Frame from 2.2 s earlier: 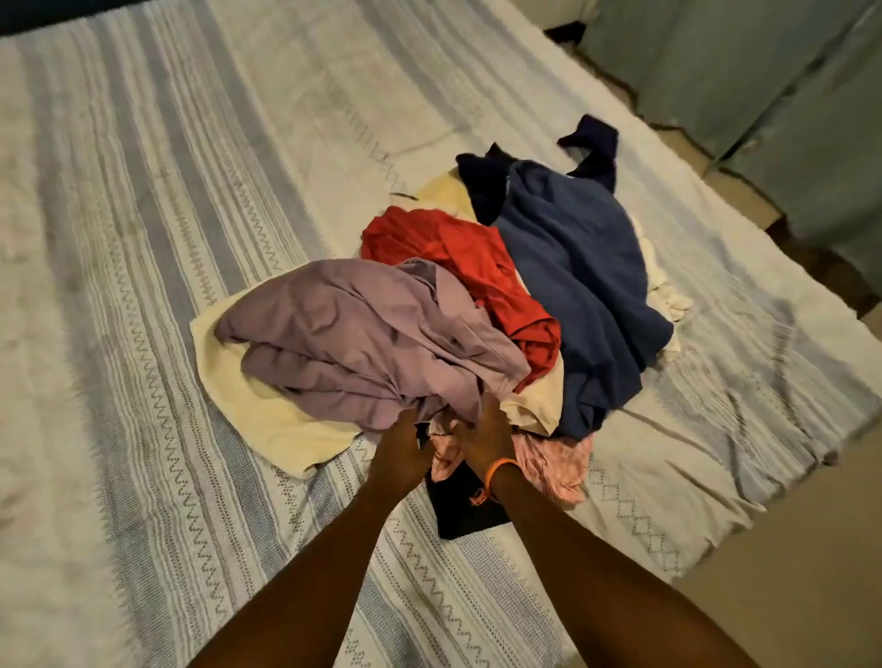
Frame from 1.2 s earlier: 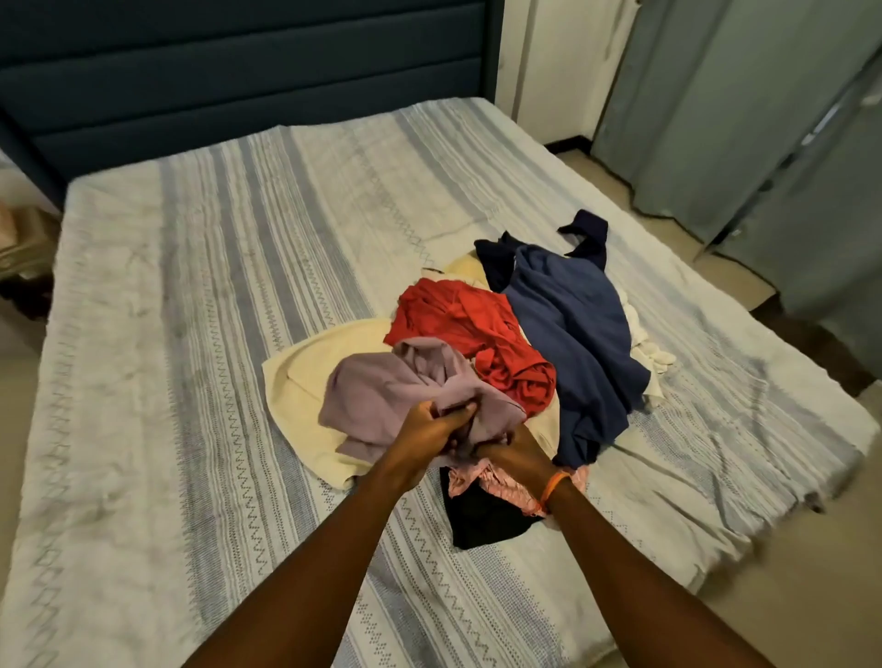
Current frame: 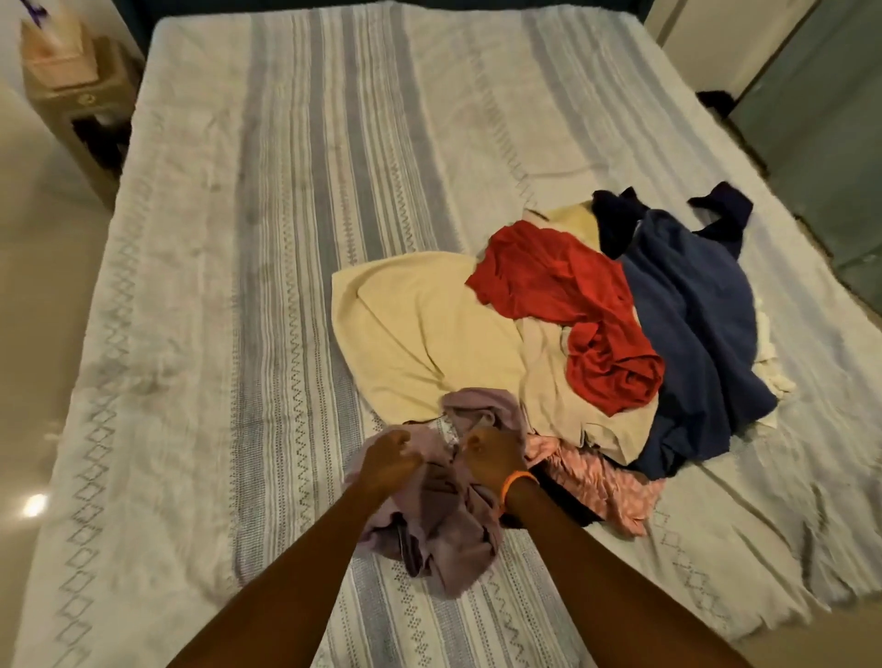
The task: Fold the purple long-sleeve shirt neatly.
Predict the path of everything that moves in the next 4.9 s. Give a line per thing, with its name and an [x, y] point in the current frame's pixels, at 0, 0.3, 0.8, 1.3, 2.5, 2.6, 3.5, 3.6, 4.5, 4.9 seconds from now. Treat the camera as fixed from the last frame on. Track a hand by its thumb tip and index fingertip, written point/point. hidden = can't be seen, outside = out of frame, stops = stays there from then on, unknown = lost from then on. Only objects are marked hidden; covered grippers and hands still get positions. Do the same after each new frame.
purple long-sleeve shirt: [438, 503] [445, 528] [445, 528] [432, 517] [370, 527] [376, 528] [368, 486] [370, 482] [428, 350] [431, 345]
cream top with dark stripes: [420, 331] [420, 316] [466, 275] [681, 267] [684, 294] stops
dark green garment with white piping: hidden hidden [455, 340] [455, 340] [478, 350] [500, 357] [583, 356] stops
pink patterned garment: [599, 482] [599, 482] [599, 482] [599, 482] [569, 472] [582, 469] [608, 464] stops
black garment: [565, 501] [565, 501] [565, 501] [565, 501] [534, 499] [532, 484] [546, 433] stops
beige garment: [579, 406] [579, 406] [579, 406] [579, 406] [579, 406] [584, 398] [639, 415] stops
left hand: [417, 455]/[407, 438] [419, 375]/[368, 382] [530, 326]/[529, 330] [541, 368]/[523, 345] [376, 426]/[363, 412] [422, 421]/[414, 397] [402, 479]/[396, 455] [394, 484]/[391, 463] [281, 336]/[297, 316] [377, 317]/[340, 290]
right hand: [468, 447]/[474, 460] [458, 386]/[476, 356] [522, 321]/[521, 324] [729, 265]/[738, 262] [511, 375]/[506, 373] [534, 362]/[533, 368] [443, 481]/[446, 453] [424, 496]/[431, 483] [491, 260]/[541, 274] [588, 307]/[584, 201]

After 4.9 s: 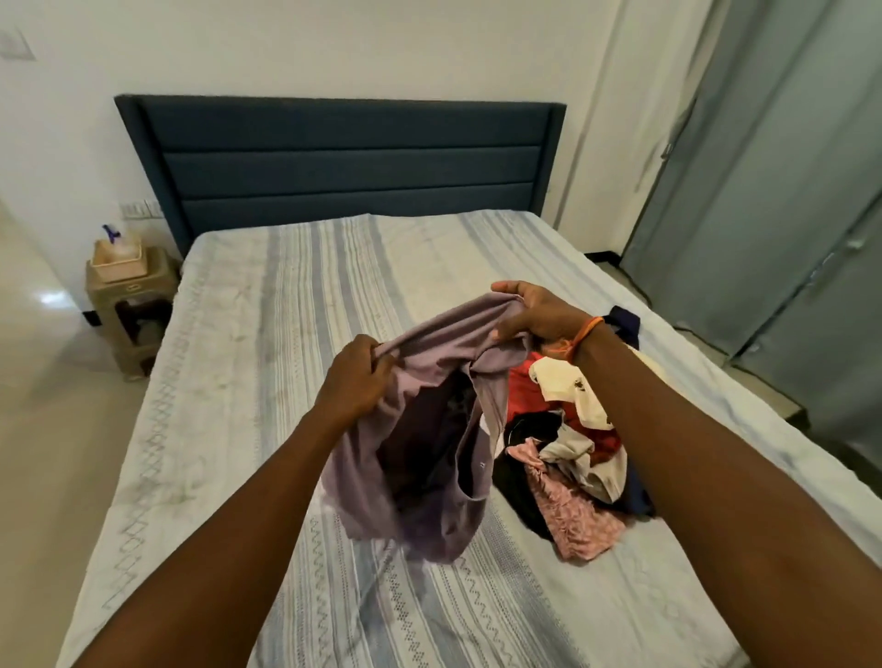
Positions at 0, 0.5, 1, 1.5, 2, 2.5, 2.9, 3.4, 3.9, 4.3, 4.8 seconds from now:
purple long-sleeve shirt: [420, 427] [429, 426] [437, 444] [456, 468] [504, 460] [498, 429] [514, 469] [536, 467] [536, 463] [513, 447] [496, 426]
left hand: [401, 360]/[379, 354] [360, 373]/[358, 344] [453, 351]/[469, 351] [415, 397]/[433, 367] [511, 382]/[496, 388] [525, 357]/[511, 347] [567, 366]/[573, 369] [555, 385]/[541, 394] [565, 378]/[538, 392] [511, 310]/[517, 314] [510, 266]/[502, 292]
right hand: [498, 342]/[489, 301] [499, 313]/[523, 332] [469, 317]/[474, 357] [510, 361]/[497, 349] [563, 371]/[550, 353] [599, 319]/[597, 303] [599, 329]/[614, 306] [606, 351]/[598, 337] [591, 309]/[580, 313] [602, 318]/[608, 332] [590, 304]/[599, 315]

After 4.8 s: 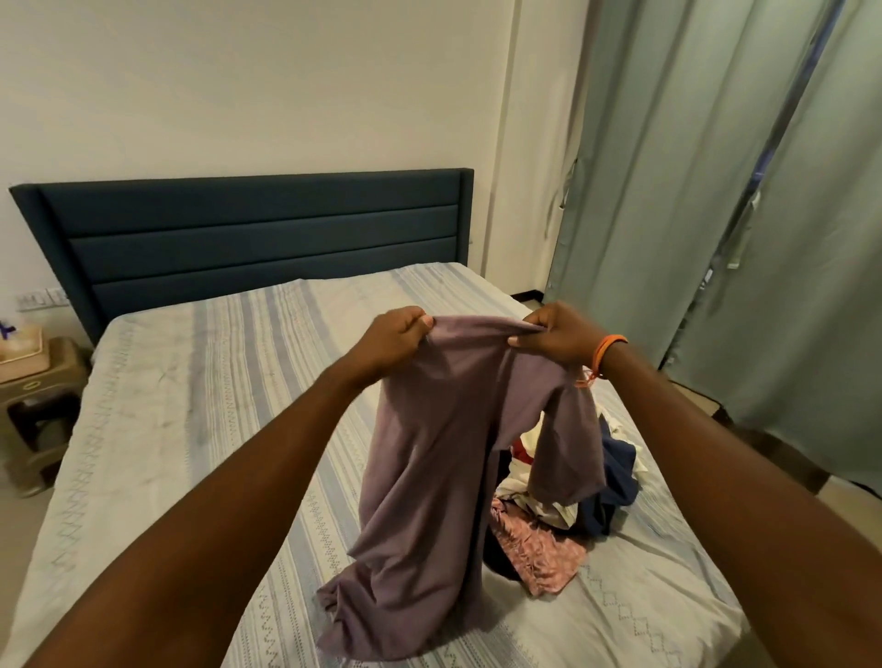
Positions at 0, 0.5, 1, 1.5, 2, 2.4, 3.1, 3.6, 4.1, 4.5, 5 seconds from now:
purple long-sleeve shirt: [438, 468] [429, 497] [417, 512] [487, 605] [426, 592] [320, 552] [320, 556] [326, 565] [319, 568] [329, 579] [317, 574]
left hand: [430, 317]/[427, 341] [441, 395]/[423, 383] [355, 466]/[321, 464] [301, 634]/[280, 624] [211, 463]/[212, 442] [213, 420]/[199, 426] [201, 546]/[188, 556] [178, 605]/[165, 621] [166, 554]/[158, 547] [197, 639]/[186, 653] [104, 566]/[96, 579]
right hand: [505, 342]/[515, 350] [454, 333]/[447, 333] [535, 328]/[523, 314] [613, 397]/[597, 395] [548, 361]/[535, 364] [390, 371]/[384, 376] [319, 494]/[334, 479] [284, 633]/[286, 591] [284, 632]/[280, 589] [271, 647]/[263, 615] [274, 635]/[261, 617]

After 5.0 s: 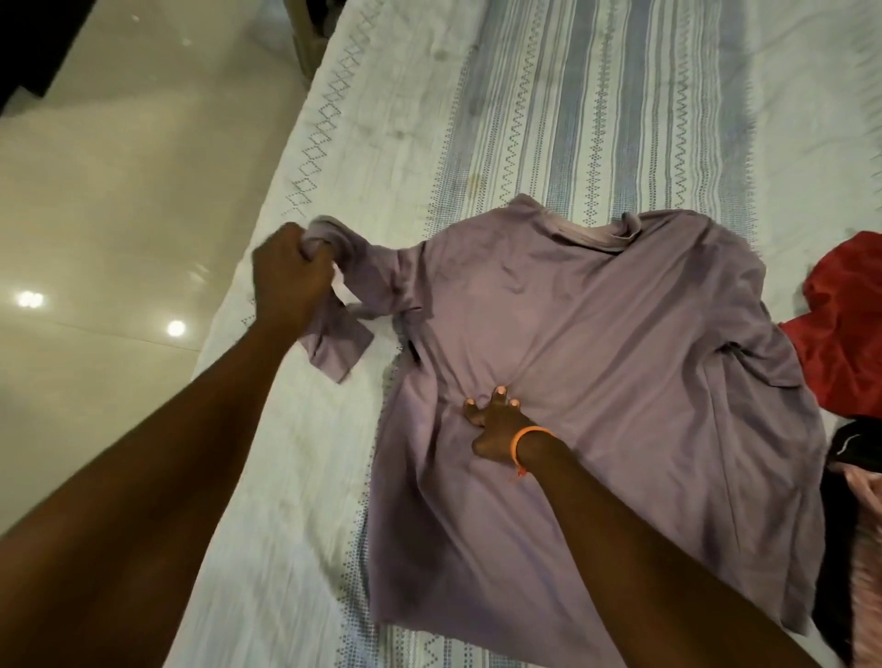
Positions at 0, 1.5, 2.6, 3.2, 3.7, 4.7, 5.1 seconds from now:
purple long-sleeve shirt: [565, 434] [575, 440] [584, 436] [580, 419] [544, 372] [533, 363] [533, 367]
left hand: [325, 247]/[315, 256] [493, 545]/[501, 536] [494, 476]/[501, 474] [454, 306]/[437, 332] [417, 271]/[406, 281] [404, 279]/[408, 298] [413, 271]/[408, 302]
right hand: [476, 441]/[466, 399] [520, 538]/[510, 526] [583, 507]/[567, 510] [520, 342]/[536, 349] [474, 233]/[468, 231] [506, 195]/[493, 196] [486, 210]/[495, 212]

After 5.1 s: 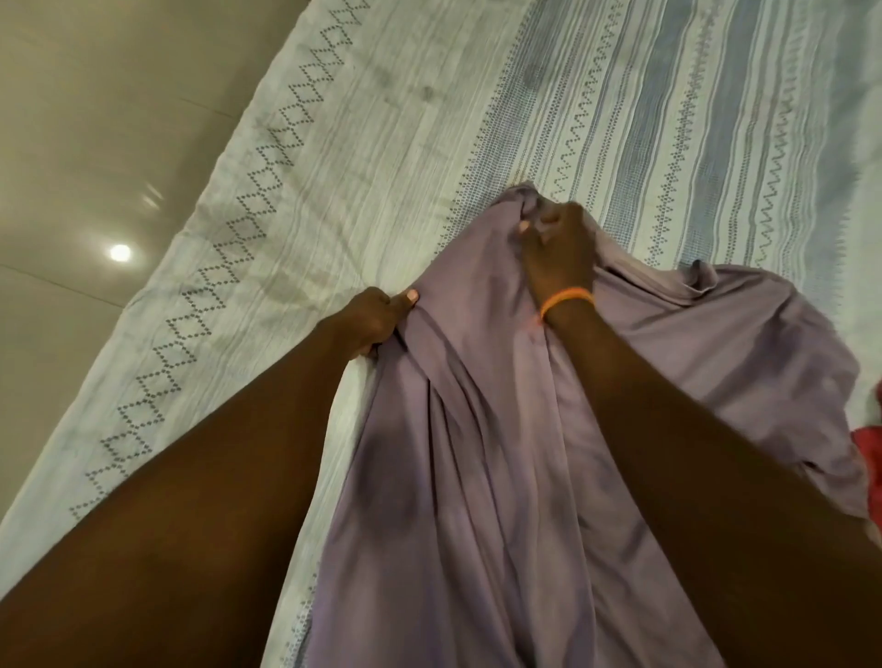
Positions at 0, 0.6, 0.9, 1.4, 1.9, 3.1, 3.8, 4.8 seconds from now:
purple long-sleeve shirt: [558, 448] [576, 526] [595, 530] [599, 558] [590, 535] [602, 547] [582, 503] [577, 507]
left hand: [418, 286]/[405, 326] [407, 360]/[374, 371] [366, 599]/[339, 592] outside [524, 648]/outside [440, 572]/[448, 586] [627, 613]/[636, 571] [633, 613]/[629, 587]
right hand: [531, 223]/[542, 228] [566, 544]/[585, 555] [548, 628]/[559, 629] outside [611, 653]/outside [618, 590]/[595, 624] outside outside/[708, 666]

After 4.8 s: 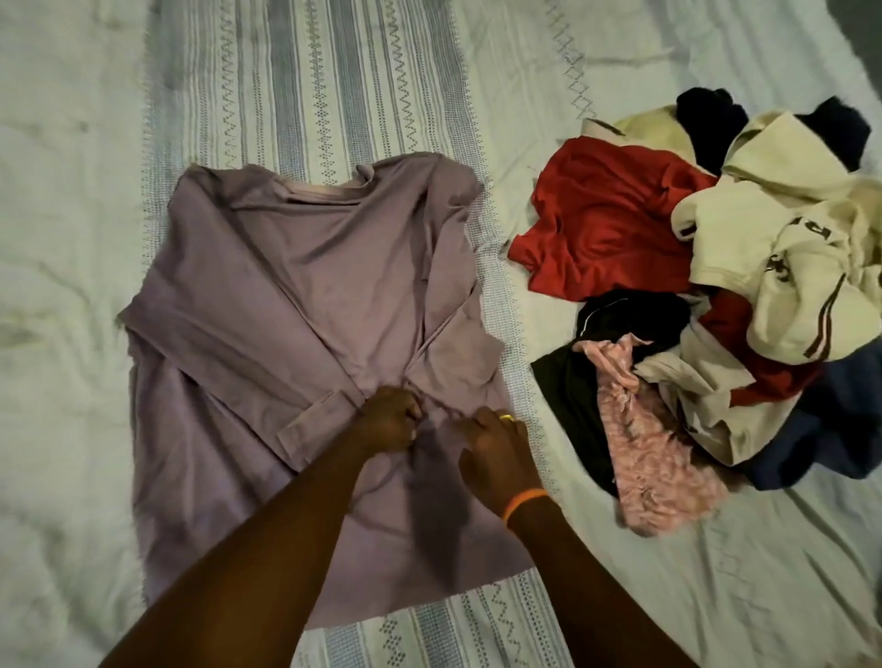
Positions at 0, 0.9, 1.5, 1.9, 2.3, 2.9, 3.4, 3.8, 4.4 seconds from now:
purple long-sleeve shirt: [328, 379] [330, 384] [323, 404] [328, 365] [349, 326] [370, 320] [362, 334] [332, 380] [332, 395]
left hand: [411, 432]/[413, 418] [506, 261]/[510, 254] [233, 402]/[244, 410] [370, 292]/[360, 278] [454, 186]/[420, 162] [464, 147]/[423, 167] [434, 176]/[432, 163] [308, 432]/[279, 410] [250, 485]/[248, 497]
right hand: [468, 453]/[457, 433] [537, 247]/[538, 248] [269, 499]/[281, 481] [420, 330]/[413, 330] [442, 255]/[447, 266] [505, 259]/[512, 256] [484, 277]/[497, 275] [409, 381]/[429, 372] [385, 504]/[391, 508]

